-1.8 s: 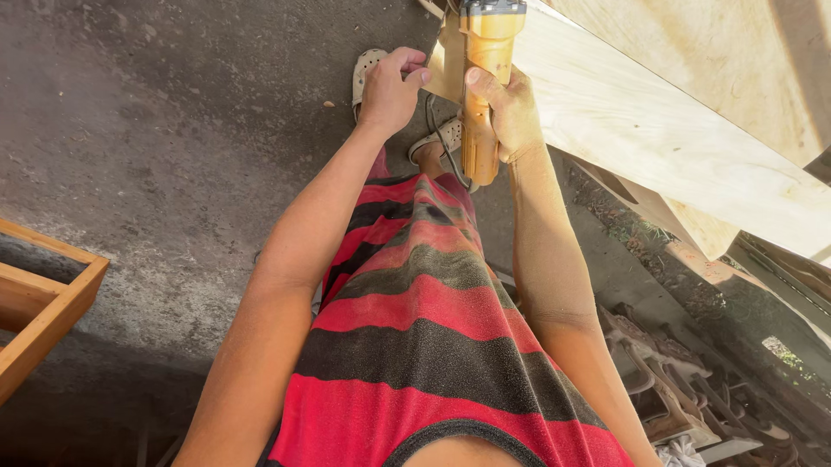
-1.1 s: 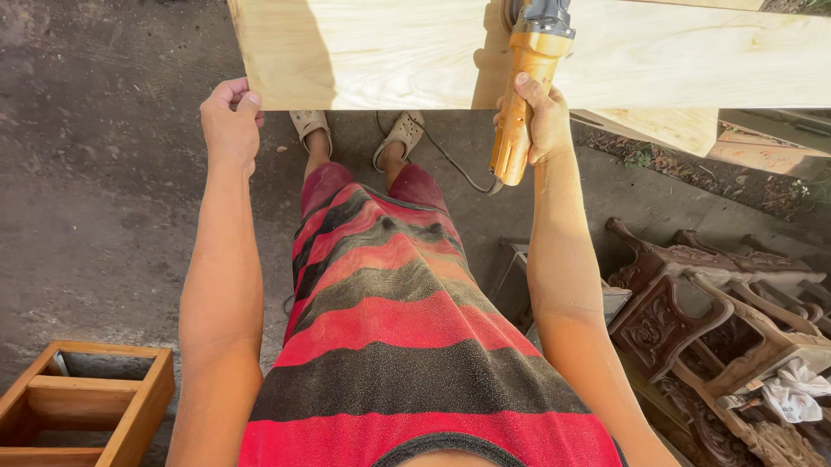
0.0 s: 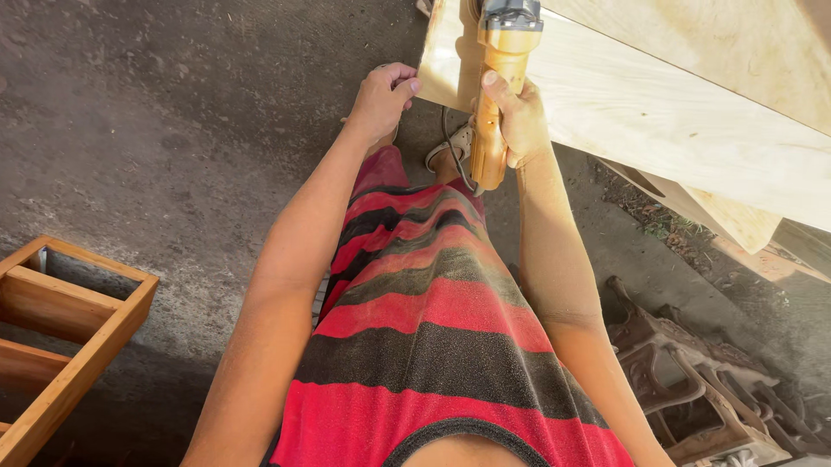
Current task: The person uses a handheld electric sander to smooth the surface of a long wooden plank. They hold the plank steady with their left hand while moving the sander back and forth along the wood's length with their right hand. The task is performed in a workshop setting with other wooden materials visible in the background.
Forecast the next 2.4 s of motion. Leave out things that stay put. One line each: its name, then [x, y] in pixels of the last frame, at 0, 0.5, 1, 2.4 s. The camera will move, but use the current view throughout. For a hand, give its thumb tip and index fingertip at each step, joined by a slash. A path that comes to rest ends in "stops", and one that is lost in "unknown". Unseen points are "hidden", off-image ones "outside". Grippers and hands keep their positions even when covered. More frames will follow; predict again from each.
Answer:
yellow electric sander: [500, 78] [493, 82] [571, 113] [674, 151]
long pale wooden plank: [636, 114] [626, 104] [651, 131] [603, 109]
left hand: [418, 85]/[418, 82] [419, 91]/[418, 88] [455, 91]/[461, 19] [541, 100]/[534, 18]
right hand: [490, 75]/[487, 81] [483, 82]/[479, 87] [565, 109]/[552, 114] [675, 156]/[658, 142]

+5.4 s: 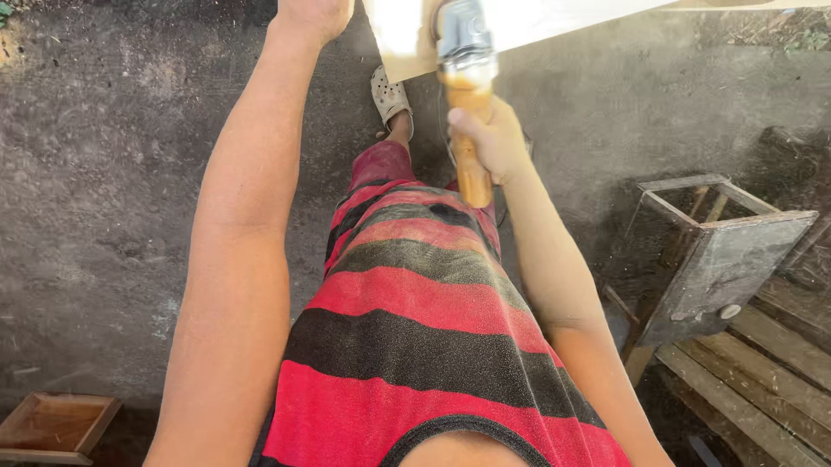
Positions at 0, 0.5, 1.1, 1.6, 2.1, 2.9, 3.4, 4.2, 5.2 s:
yellow electric sander: [469, 97] [557, 70] [503, 101] [553, 93] [698, 51] [720, 31] [633, 25] [536, 21] outside
long pale wooden plank: hidden hidden [443, 19] [472, 12] outside outside outside outside outside
right hand: [458, 113]/[459, 104] [547, 66]/[541, 71] [492, 117]/[492, 108] [542, 103]/[540, 98] [689, 51]/[676, 54] [713, 39]/[694, 45] [627, 34]/[611, 41] [523, 37]/[519, 37] outside

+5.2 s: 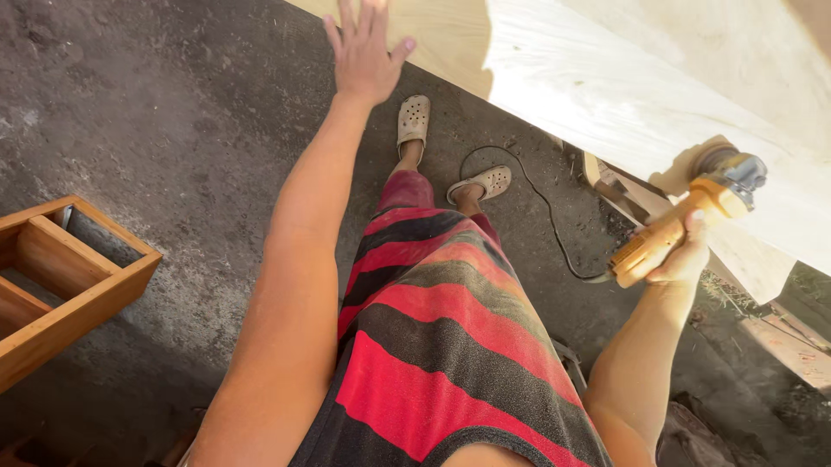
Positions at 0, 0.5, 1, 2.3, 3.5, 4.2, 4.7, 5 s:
yellow electric sander: [688, 214] [382, 40] [547, 87] [676, 160] [538, 101] [387, 53] [628, 164] [710, 217]
long pale wooden plank: [584, 91] [529, 60] [595, 81] [678, 134] hidden [555, 58] [607, 99] [674, 139]
left hand: [413, 45]/outside outside [381, 18]/outside [530, 90]/outside unknown
right hand: [702, 213]/[679, 206] [370, 52]/[383, 41] [533, 86]/[528, 96] [683, 162]/[667, 152] [530, 108]/[524, 114] [376, 65]/[386, 63] [616, 163]/[605, 166] [710, 216]/[694, 217]

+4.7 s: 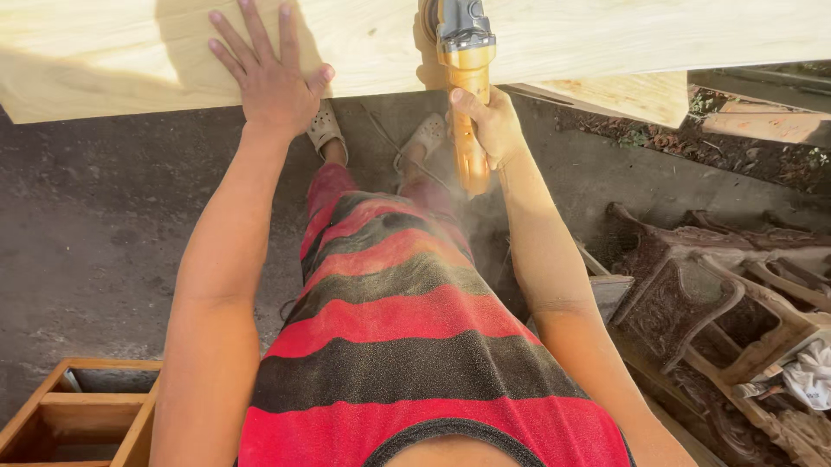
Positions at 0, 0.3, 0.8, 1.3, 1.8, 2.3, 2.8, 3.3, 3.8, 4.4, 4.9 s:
yellow electric sander: [467, 84] [578, 82] [643, 92] [318, 109] [420, 104] [408, 66] [670, 60] [497, 71] [627, 79] [324, 108] [570, 100]
long pale wooden plank: [396, 45] [486, 43] [453, 42] [384, 42] [339, 42] [452, 39] [522, 40] [538, 40] [420, 55] [355, 56] [412, 57]
left hand: [329, 70]/[278, 5] [413, 77]/outside [427, 112]/[406, 51] [101, 95]/[28, 66] [121, 95]/[32, 58] [264, 89]/[188, 30] [376, 85]/outside [368, 83]/outside [356, 80]/[321, 20] [110, 53]/[31, 26] [363, 74]/[307, 10]
right hand: [454, 92]/[452, 95] [576, 83]/[568, 88] [648, 84]/[623, 85] [314, 131]/[318, 122] [405, 111]/[407, 114] [395, 71]/[396, 64] [676, 40]/[651, 49] [493, 76]/[485, 69] [622, 68]/[596, 75] [317, 124]/[329, 120] [568, 88]/[555, 91]

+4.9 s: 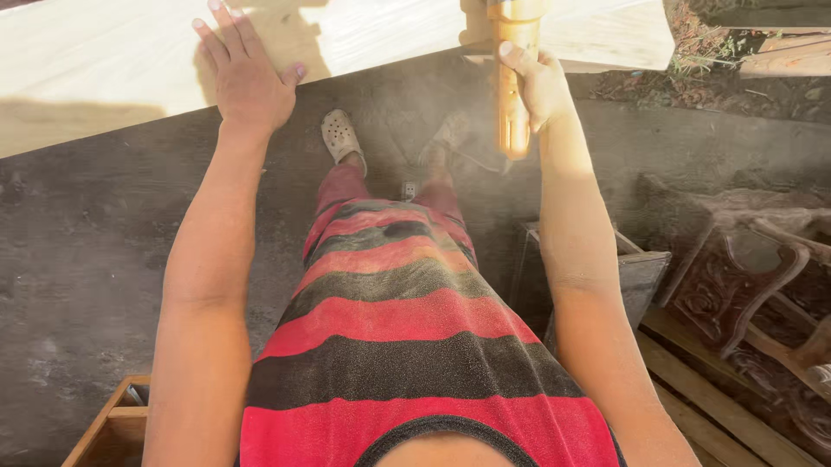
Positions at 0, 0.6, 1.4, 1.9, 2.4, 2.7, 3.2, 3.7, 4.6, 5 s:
yellow electric sander: [517, 58] [544, 84] [587, 29] [542, 0] outside [407, 42] [420, 18] [212, 92] [206, 96] [24, 145]
long pale wooden plank: [325, 39] [324, 21] [438, 8] outside [418, 5] [344, 20] [321, 18] [265, 24] [127, 17] [81, 5]
left hand: [301, 69]/[228, 12] [332, 66]/outside [330, 72]/outside [329, 75]/[258, 3] [333, 73]/outside [258, 59]/[219, 5] outside [2, 105]/outside outside outside
right hand: [508, 45]/[501, 52] [540, 94]/[535, 95] [578, 29]/[568, 35] outside/[521, 1] outside [398, 49]/[401, 56] [410, 18]/[413, 31] [198, 102]/[218, 101] [185, 120]/[219, 107] [9, 211]/[54, 164]

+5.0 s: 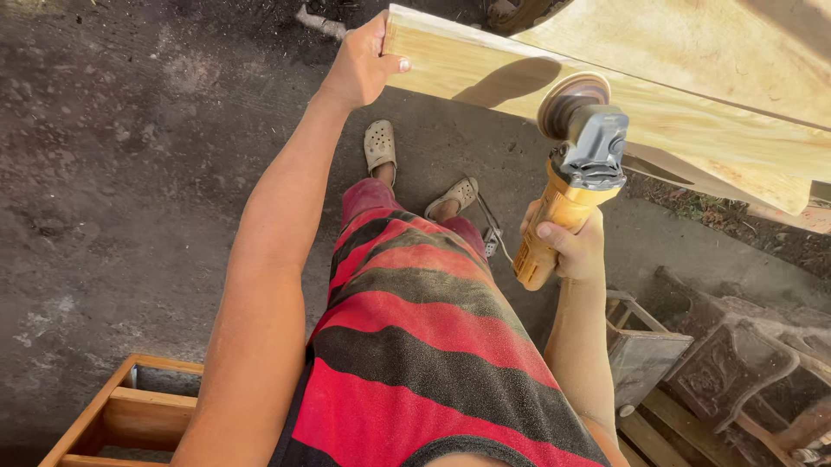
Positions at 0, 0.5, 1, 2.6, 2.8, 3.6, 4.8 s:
yellow electric sander: [570, 188] [570, 202] [475, 113] [665, 246] [636, 215] [679, 201] [654, 189]
long pale wooden plank: [617, 110] [629, 112] [602, 97] [601, 119] [595, 113] [567, 84] [593, 89]
left hand: [404, 58]/[412, 22] [412, 30]/[395, 23] [413, 26]/[413, 7] [434, 17]/[432, 19] unknown
right hand: [542, 228]/[543, 197] [546, 239]/[540, 210] [456, 152]/[465, 132] [654, 260]/[643, 233] [621, 236]/[607, 217] [669, 206]/[659, 200] [636, 211]/[636, 193]

